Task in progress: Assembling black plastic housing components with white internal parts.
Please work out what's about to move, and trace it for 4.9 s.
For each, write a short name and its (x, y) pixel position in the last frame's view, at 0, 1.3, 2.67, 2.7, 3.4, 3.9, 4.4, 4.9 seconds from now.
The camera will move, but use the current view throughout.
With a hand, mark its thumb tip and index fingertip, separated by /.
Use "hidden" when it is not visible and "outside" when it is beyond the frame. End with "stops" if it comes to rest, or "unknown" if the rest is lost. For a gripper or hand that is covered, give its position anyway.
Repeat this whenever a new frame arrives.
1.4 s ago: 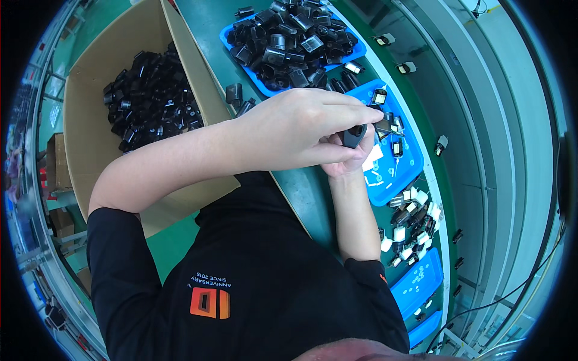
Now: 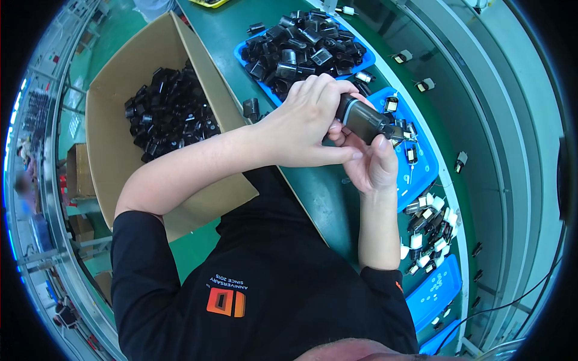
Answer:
black housing with inner part fitted: (366, 120) (473, 194) hidden hidden hidden hidden hidden hidden
black plastic housing: hidden hidden (209, 95) (226, 95) (328, 127) (335, 135) (379, 157) (377, 158)
white inner part with black and gold base: (461, 161) (461, 161) (408, 149) (400, 147) (374, 133) (361, 135) hidden hidden
left hand: (349, 151)/(354, 89) (178, 106)/(179, 98) (225, 107)/(214, 79) (241, 112)/(232, 81) (331, 145)/(352, 110) (336, 152)/(360, 120) (375, 172)/(400, 139) (378, 172)/(398, 140)
right hand: (377, 137)/(350, 95) (476, 203)/(481, 193) (416, 156)/(423, 137) (407, 152)/(414, 132) (359, 138)/(371, 125) (353, 140)/(363, 121) (390, 148)/(381, 133) (387, 143)/(371, 136)

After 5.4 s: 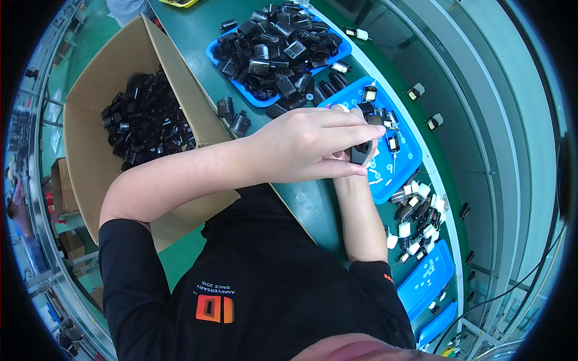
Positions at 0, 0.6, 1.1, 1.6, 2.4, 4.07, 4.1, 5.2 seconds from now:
black plastic housing: (360, 152) (359, 123) (346, 118) (349, 120) (344, 113) (470, 179) (471, 173) hidden
white inner part with black and gold base: (415, 91) (415, 91) (415, 91) (415, 91) (415, 91) (415, 91) (415, 91) (445, 138)
left hand: (360, 171)/(380, 131) (347, 149)/(369, 99) (360, 150)/(343, 85) (352, 159)/(336, 74) (358, 152)/(326, 66) (135, 92)/(139, 89) (127, 95)/(131, 93) (146, 170)/(149, 160)
right hand: (373, 142)/(358, 128) (353, 133)/(362, 89) (358, 136)/(348, 99) (352, 138)/(340, 93) (354, 130)/(338, 90) (455, 175)/(466, 170) (456, 168)/(468, 166) (435, 128)/(439, 134)

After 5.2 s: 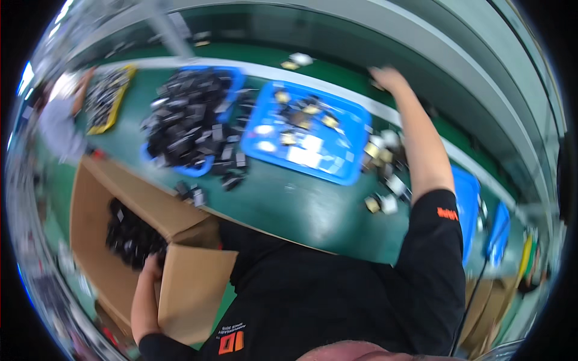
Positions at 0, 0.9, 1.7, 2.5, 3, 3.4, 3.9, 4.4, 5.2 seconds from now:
white inner part with black and gold base: (377, 81) (273, 148) (295, 105) (192, 152) (256, 136) (267, 155) (286, 146) (282, 137) (279, 136)
black plastic housing: hidden hidden hidden hidden (132, 205) (178, 198) (237, 166) (236, 160) (238, 158)
left hand: (166, 258)/(164, 249) (127, 234)/(116, 224) (144, 109)/(128, 89) (158, 224)/(150, 217) (137, 211)/(125, 216) (195, 208)/(182, 171) (239, 177)/(237, 144) (241, 173)/(235, 135) (240, 173)/(239, 135)
right hand: (378, 74)/(387, 75) (364, 109)/(350, 83) (322, 98)/(311, 78) (319, 96)/(310, 85) (293, 122)/(284, 105) (256, 171)/(250, 144) (269, 163)/(268, 144) (261, 156)/(262, 137) (257, 158)/(255, 139)

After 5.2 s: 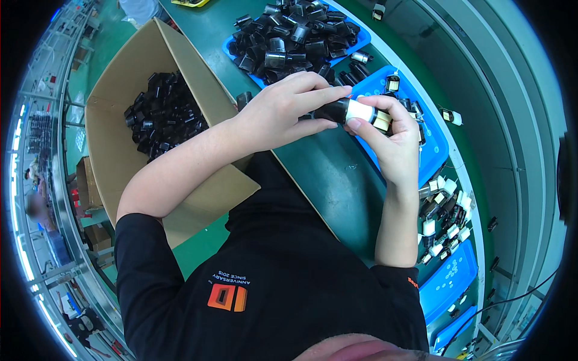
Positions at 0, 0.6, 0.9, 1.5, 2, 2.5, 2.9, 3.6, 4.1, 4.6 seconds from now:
white inner part with black and gold base: (370, 116) hidden hidden hidden hidden hidden (337, 93) hidden hidden hidden
black plastic housing: (332, 111) (361, 146) (370, 155) (368, 151) (364, 148) (346, 123) (357, 112) (470, 120) hidden hidden
white inner part with black and gold base: (452, 116) (452, 116) (452, 116) (452, 116) (452, 116) (452, 116) (452, 116) (452, 116) (465, 160) (457, 159)
left hand: (323, 126)/(350, 92) (355, 161)/(376, 125) (363, 166)/(381, 135) (360, 161)/(381, 133) (358, 159)/(381, 129) (340, 138)/(362, 102) (351, 150)/(338, 77) (191, 92)/(188, 54) (159, 156)/(161, 146) (170, 159)/(165, 147)
right hand: (352, 123)/(358, 106) (370, 130)/(356, 114) (377, 129)/(359, 124) (372, 129)/(361, 125) (370, 126)/(359, 122) (363, 141)/(362, 91) (358, 137)/(342, 88) (464, 127)/(475, 115) (475, 148)/(475, 158) (488, 150)/(492, 142)

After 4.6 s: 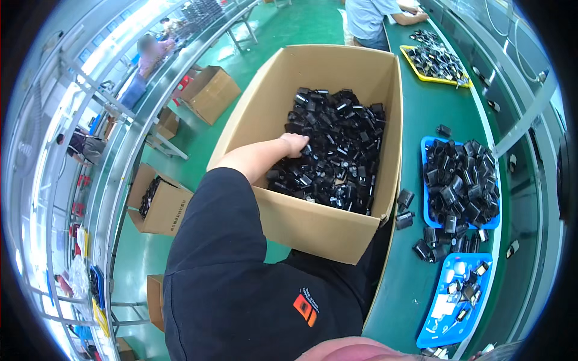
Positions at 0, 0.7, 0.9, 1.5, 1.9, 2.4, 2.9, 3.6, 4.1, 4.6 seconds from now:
black plastic housing: hidden (382, 116) (412, 144) (476, 213) hidden hidden hidden hidden hidden hidden
white inner part with black and gold base: (473, 342) (494, 310) (482, 294) (506, 312) (519, 307) (493, 187) (517, 254) (467, 288) (457, 278) (467, 272)
black plastic housing: hidden hidden hidden hidden hidden hidden (348, 151) (440, 239) (441, 255) (448, 244)
left hand: (298, 156)/(301, 143) (380, 103)/(394, 108) (408, 129)/(424, 136) (472, 223)/(486, 212) (432, 118)/(436, 102) (331, 162)/(336, 152) (347, 158)/(349, 149) (436, 246)/(455, 234) (432, 265)/(456, 253) (442, 258)/(462, 245)
right hand: (483, 353)/(490, 350) (475, 303)/(490, 294) (470, 290)/(486, 284) (496, 308)/(508, 303) (506, 320)/(513, 315) (498, 302)/(505, 294) (493, 301)/(502, 292) (463, 295)/(485, 285) (454, 284)/(469, 278) (456, 269)/(471, 265)

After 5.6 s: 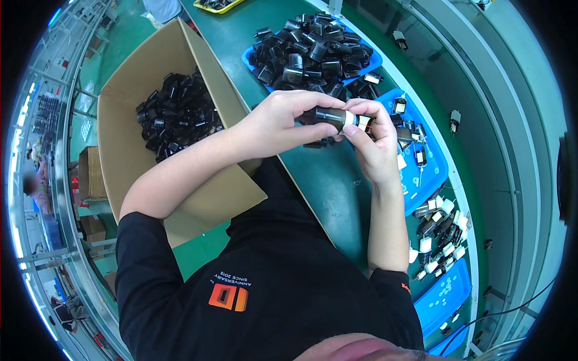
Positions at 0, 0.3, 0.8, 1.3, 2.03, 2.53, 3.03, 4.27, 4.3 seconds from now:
black plastic housing: (325, 118) (366, 137) (379, 149) (382, 152) (374, 120) (366, 130) (457, 190) hidden hidden
white inner part with black and gold base: (454, 120) (454, 120) (454, 120) (454, 120) (454, 120) (454, 120) (454, 120) (487, 171) (487, 175)
left hand: (330, 136)/(346, 104) (368, 151)/(396, 117) (378, 162)/(400, 130) (375, 171)/(403, 132) (364, 152)/(373, 64) (368, 178)/(363, 97) (229, 91)/(234, 62) (211, 114)/(203, 102) (213, 116)/(204, 106)
right hand: (350, 127)/(355, 107) (383, 130)/(375, 110) (381, 131)/(366, 121) (383, 130)/(364, 120) (366, 145)/(374, 97) (358, 152)/(369, 110) (450, 205)/(462, 180) (497, 183)/(500, 175) (495, 190)/(498, 181)

